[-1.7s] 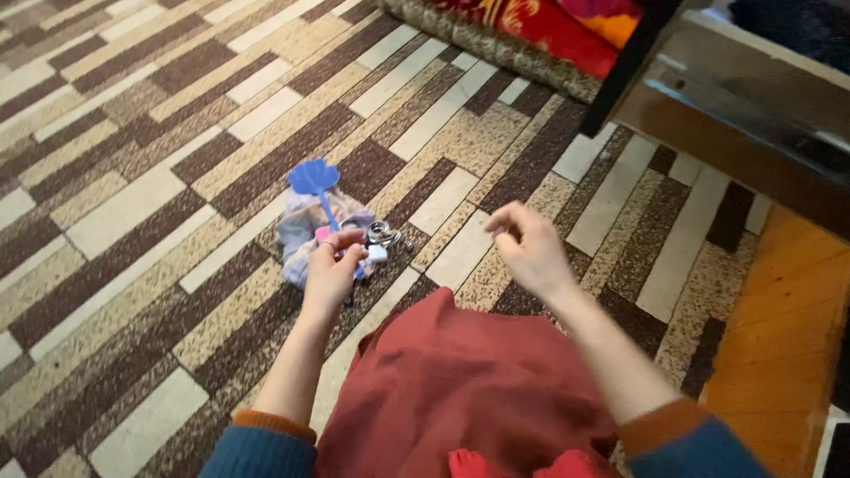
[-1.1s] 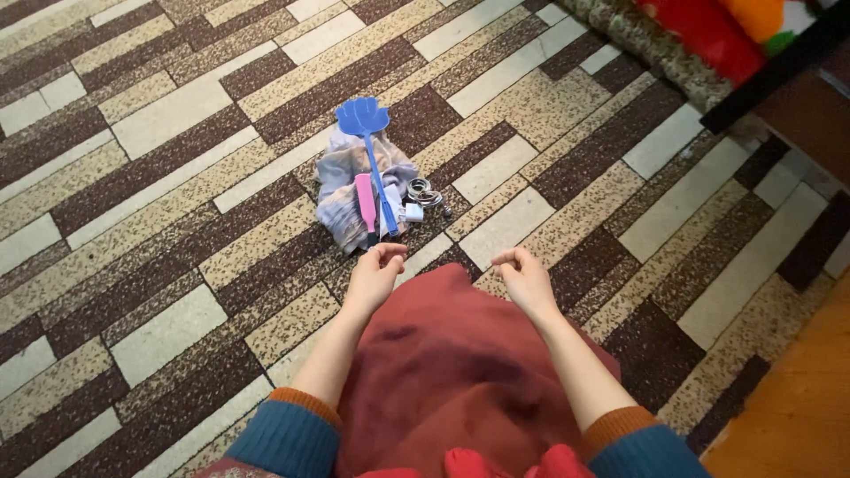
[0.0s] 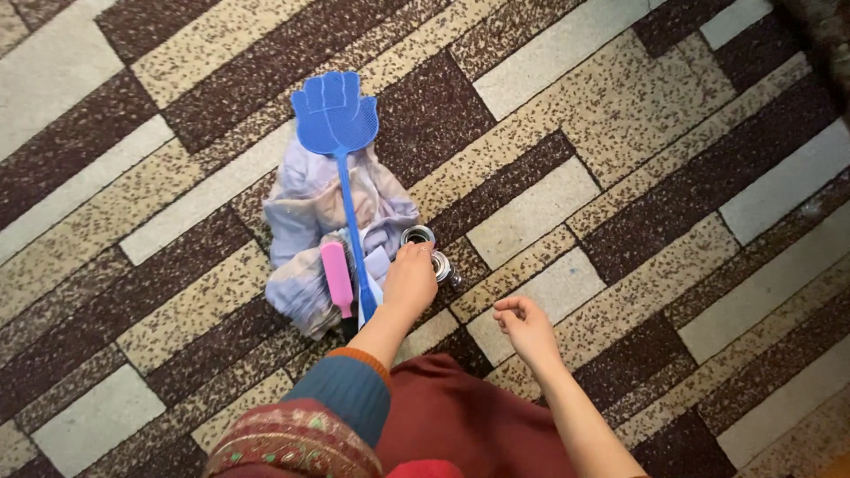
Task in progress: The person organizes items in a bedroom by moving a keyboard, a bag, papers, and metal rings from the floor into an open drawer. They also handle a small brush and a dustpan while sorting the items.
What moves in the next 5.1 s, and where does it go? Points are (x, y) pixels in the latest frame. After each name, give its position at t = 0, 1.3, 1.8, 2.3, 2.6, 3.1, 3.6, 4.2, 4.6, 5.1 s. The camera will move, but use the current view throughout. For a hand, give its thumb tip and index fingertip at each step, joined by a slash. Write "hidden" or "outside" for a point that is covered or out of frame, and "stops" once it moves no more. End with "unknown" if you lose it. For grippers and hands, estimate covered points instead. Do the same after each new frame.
bunch of metal rings: (428, 252) (428, 252) (457, 291) (501, 350) outside outside outside outside outside hidden
small dark metal knob: (456, 279) (456, 279) (488, 290) (530, 304) (596, 402) outside outside hidden hidden hidden
left hand: (428, 268)/(429, 246) (421, 315)/(425, 294) (433, 283)/(435, 283) (500, 342)/(500, 295) (527, 477)/(558, 402) outside outside outside outside outside
right hand: (506, 316)/(497, 306) (506, 348)/(500, 339) (520, 342)/(512, 333) (537, 344)/(555, 316) (590, 445)/(586, 424) outside outside outside outside unknown

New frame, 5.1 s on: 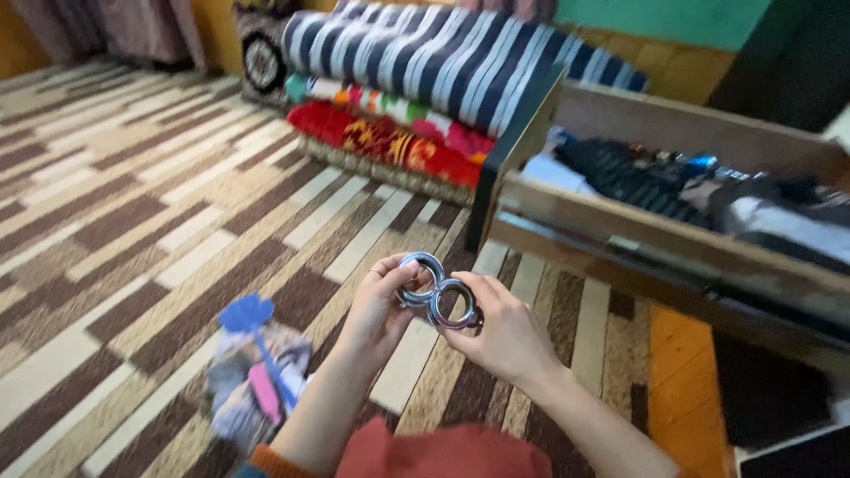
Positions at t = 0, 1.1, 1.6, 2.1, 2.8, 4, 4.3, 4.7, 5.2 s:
bunch of metal rings: (438, 292) (607, 75) (549, 153) (558, 142) (558, 142) (552, 151) (551, 155) (550, 160) (555, 168)
left hand: (415, 266)/(410, 260) (589, 95)/(576, 78) (543, 113)/(538, 96) (544, 113)/(539, 97) (544, 115)/(538, 96) (543, 113)/(537, 98) (543, 115)/(537, 100) (544, 110)/(539, 96) (549, 115)/(543, 99)
right hand: (446, 330)/(451, 276) (611, 92)/(606, 105) (552, 164)/(550, 169) (575, 135)/(573, 132) (558, 156)/(557, 153) (549, 160)/(553, 157) (551, 159)/(554, 157) (552, 162)/(555, 160) (556, 165)/(558, 162)

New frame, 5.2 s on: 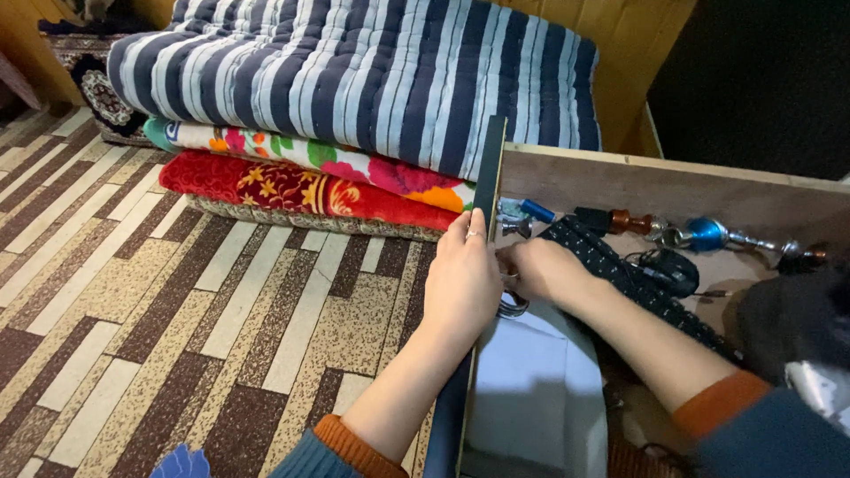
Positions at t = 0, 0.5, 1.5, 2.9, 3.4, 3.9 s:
bunch of metal rings: (510, 296) (505, 315) hidden hidden hidden hidden
left hand: (488, 250)/(473, 214) (433, 274)/(427, 233) outside outside outside outside
right hand: (510, 285)/(511, 275) (527, 288)/(527, 272) (403, 447)/(377, 442) unknown

